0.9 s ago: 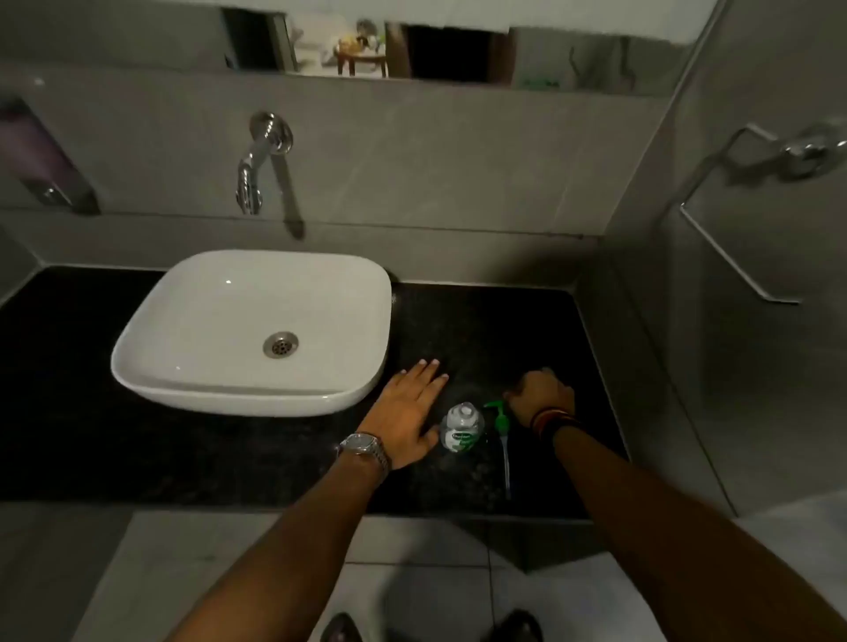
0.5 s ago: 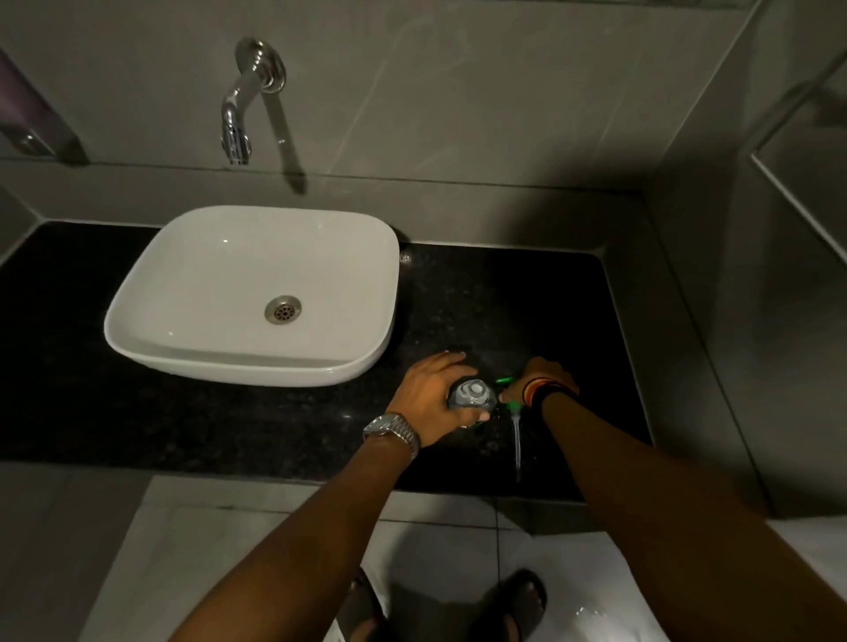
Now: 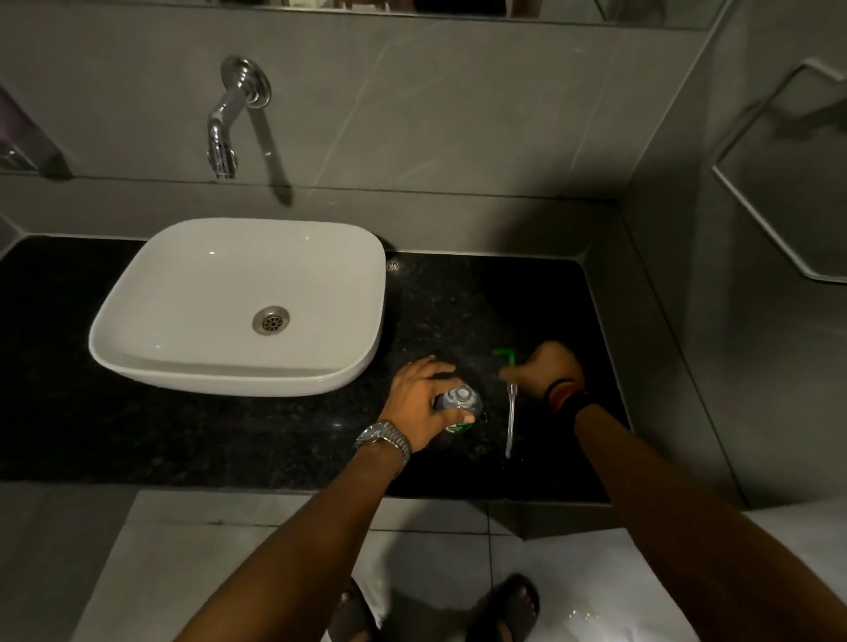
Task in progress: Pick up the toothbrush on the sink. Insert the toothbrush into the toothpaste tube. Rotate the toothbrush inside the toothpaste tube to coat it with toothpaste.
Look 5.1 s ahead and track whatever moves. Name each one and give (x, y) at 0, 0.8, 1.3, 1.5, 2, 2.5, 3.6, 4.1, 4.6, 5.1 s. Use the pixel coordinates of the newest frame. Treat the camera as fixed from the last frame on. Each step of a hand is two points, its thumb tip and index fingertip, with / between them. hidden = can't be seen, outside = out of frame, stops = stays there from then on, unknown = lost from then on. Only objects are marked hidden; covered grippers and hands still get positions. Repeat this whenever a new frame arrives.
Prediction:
green pump dispenser top with clear tube: (511, 381) (465, 390) (464, 377) (465, 382) (465, 384) (464, 384) (465, 391) (463, 389) (463, 383) (463, 382)
right hand: (496, 377)/(519, 379) (461, 404)/(476, 388) (454, 390)/(477, 390) (455, 398)/(476, 391) (453, 396)/(473, 395) (460, 406)/(462, 386) (450, 403)/(472, 389) (456, 405)/(465, 381) (455, 405)/(473, 392) (457, 397)/(467, 386)

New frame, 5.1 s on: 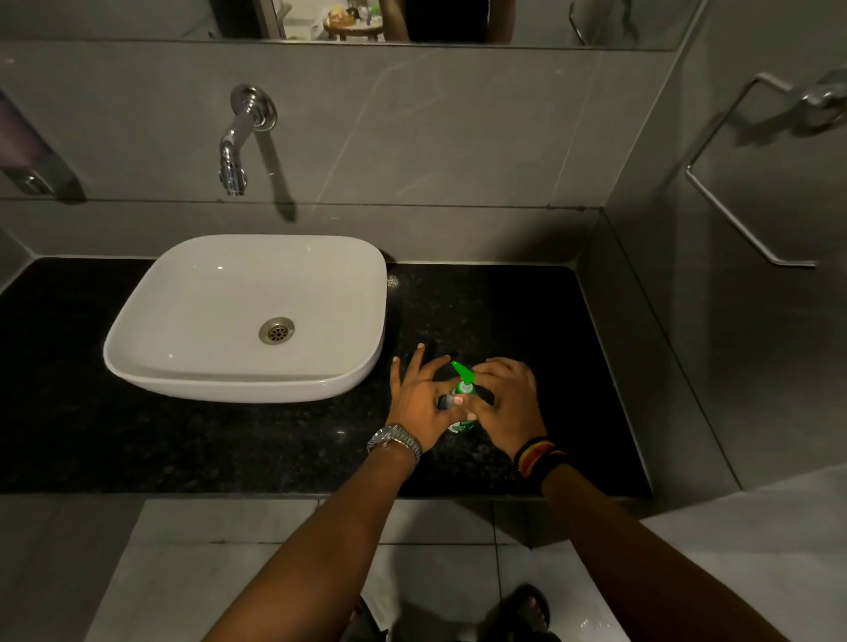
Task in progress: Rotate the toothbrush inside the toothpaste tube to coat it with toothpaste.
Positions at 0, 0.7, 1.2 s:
left hand: (472, 405)/(466, 379) (475, 412)/(468, 386) (467, 435)/(458, 365)
right hand: (459, 393)/(468, 385) (475, 388)/(461, 383) (501, 386)/(485, 351)

